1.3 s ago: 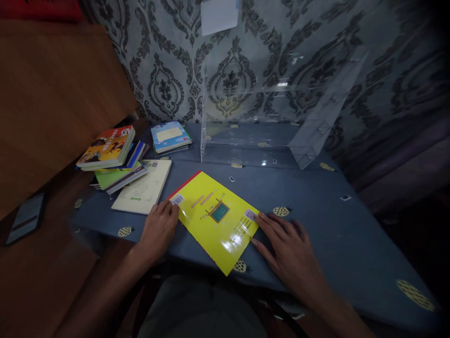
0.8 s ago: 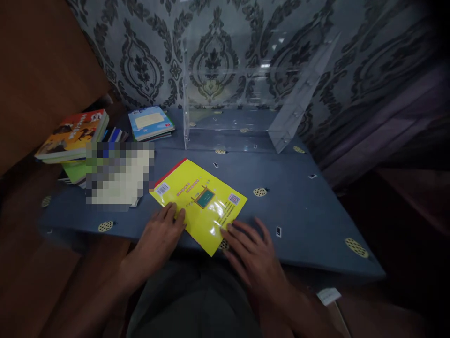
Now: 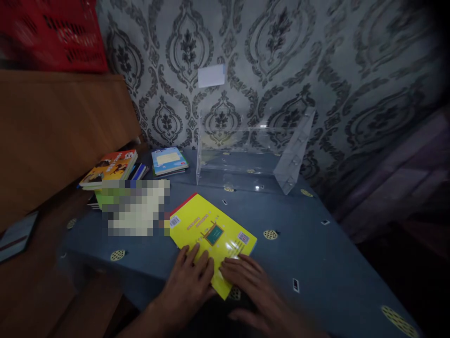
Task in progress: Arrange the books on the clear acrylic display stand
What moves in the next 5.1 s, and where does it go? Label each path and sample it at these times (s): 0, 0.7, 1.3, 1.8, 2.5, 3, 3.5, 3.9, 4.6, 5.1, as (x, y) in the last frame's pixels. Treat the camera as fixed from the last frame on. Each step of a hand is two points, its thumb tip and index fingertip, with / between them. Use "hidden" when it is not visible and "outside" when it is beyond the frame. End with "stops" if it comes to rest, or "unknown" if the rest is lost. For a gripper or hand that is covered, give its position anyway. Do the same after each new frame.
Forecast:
yellow workbook: (210, 238) (205, 214) (186, 185) (191, 182) (195, 186) (200, 191) (205, 199) (205, 196) (231, 76) (264, 43)
left hand: (214, 286)/(215, 262) (174, 198)/(173, 214) (163, 173)/(168, 176) (179, 192)/(181, 189) (176, 182)/(185, 184) (175, 180)/(183, 183) (181, 183)/(183, 183) (182, 183)/(184, 183) (206, 67)/(204, 78) (232, 37)/(229, 51)
right hand: (231, 311)/(219, 270) (226, 229)/(218, 222) (196, 203)/(193, 201) (205, 195)/(203, 190) (214, 190)/(206, 190) (221, 182)/(213, 185) (227, 153)/(220, 163) (223, 193)/(216, 198) (257, 72)/(254, 78) (290, 29)/(285, 40)

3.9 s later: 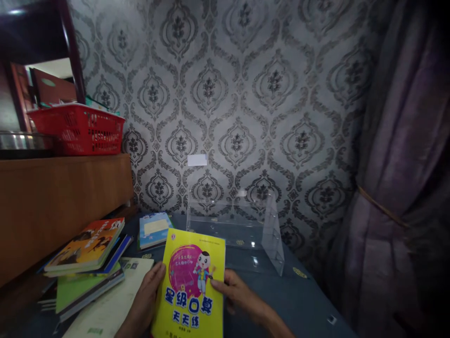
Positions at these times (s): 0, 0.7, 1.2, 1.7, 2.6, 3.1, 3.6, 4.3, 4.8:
yellow workbook: (191, 284) (210, 176) (228, 158) (220, 163) (211, 174) stops
left hand: (167, 266)/(169, 263) (193, 171)/(191, 174) (208, 154)/(208, 157) (202, 160)/(202, 163) (195, 170)/(195, 173) (197, 181)/(196, 183) stops
right hand: (210, 281)/(203, 286) (225, 179)/(225, 179) (240, 158)/(239, 158) (230, 161)/(230, 162) (222, 172)/(222, 173) (222, 176)/(221, 177) (222, 180)/(221, 179) (223, 182)/(223, 181) (226, 185)/(224, 184)

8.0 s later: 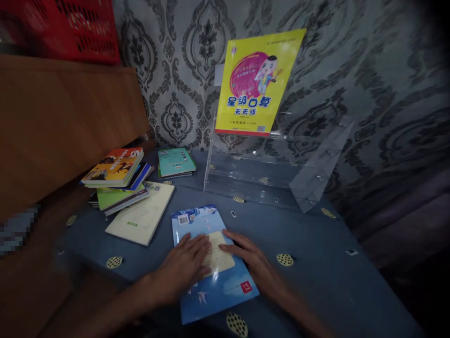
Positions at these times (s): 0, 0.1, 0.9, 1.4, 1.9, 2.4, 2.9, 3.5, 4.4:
blue fairy tale book: (210, 257) (208, 255) (208, 257) (208, 262) (213, 287) (210, 244) (208, 244) (209, 247) (212, 245)
left hand: (208, 269)/(213, 246) (197, 239)/(201, 223) (180, 228)/(190, 218) unknown
right hand: (229, 260)/(219, 247) (232, 260)/(221, 247) (207, 224)/(204, 209) (213, 236)/(214, 219) (245, 281)/(226, 255) (238, 253)/(228, 246) (231, 254)/(230, 260) (228, 230)/(226, 232) (234, 214)/(226, 206)

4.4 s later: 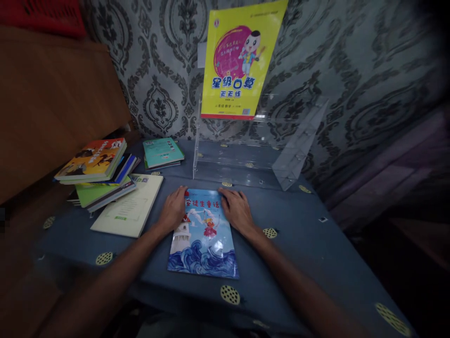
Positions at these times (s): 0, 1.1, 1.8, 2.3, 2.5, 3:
left hand: (182, 200)/(189, 189) (190, 200)/(202, 190) (211, 213)/(229, 206) (210, 265)/(248, 266) (213, 282)/(255, 285) (197, 275)/(220, 266)
right hand: (224, 198)/(216, 191) (227, 197)/(217, 190) (227, 197)/(220, 186) (227, 197)/(218, 188) (227, 197)/(218, 188) (219, 236)/(209, 218)

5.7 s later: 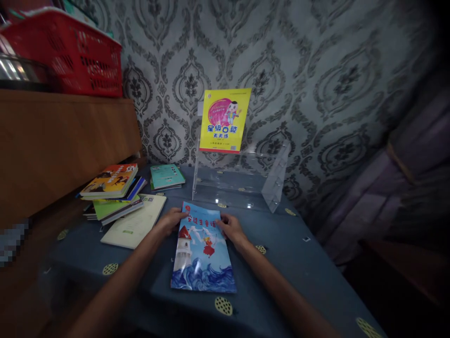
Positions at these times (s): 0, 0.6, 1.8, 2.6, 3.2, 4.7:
blue fairy tale book: (202, 244) (215, 222) (206, 254) stops
left hand: (195, 212)/(190, 216) (186, 228)/(198, 222) (176, 274)/(191, 272) (204, 242)/(214, 237) (217, 249)/(229, 252) (207, 291)/(217, 298)
right hand: (214, 220)/(214, 218) (241, 233)/(233, 222) (199, 226)/(205, 214) (223, 223)/(218, 216) (222, 223)/(218, 216) (215, 255)/(211, 239)

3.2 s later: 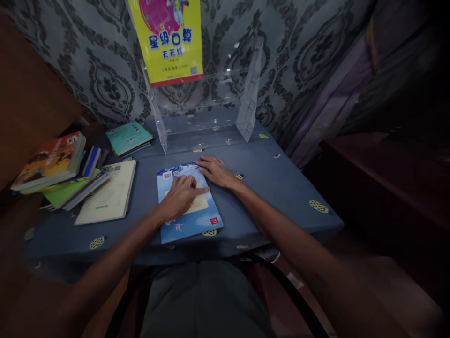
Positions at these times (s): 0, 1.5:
left hand: (197, 192)/(209, 190) (192, 228)/(202, 229)
right hand: (199, 168)/(195, 162) (195, 197)/(190, 185)

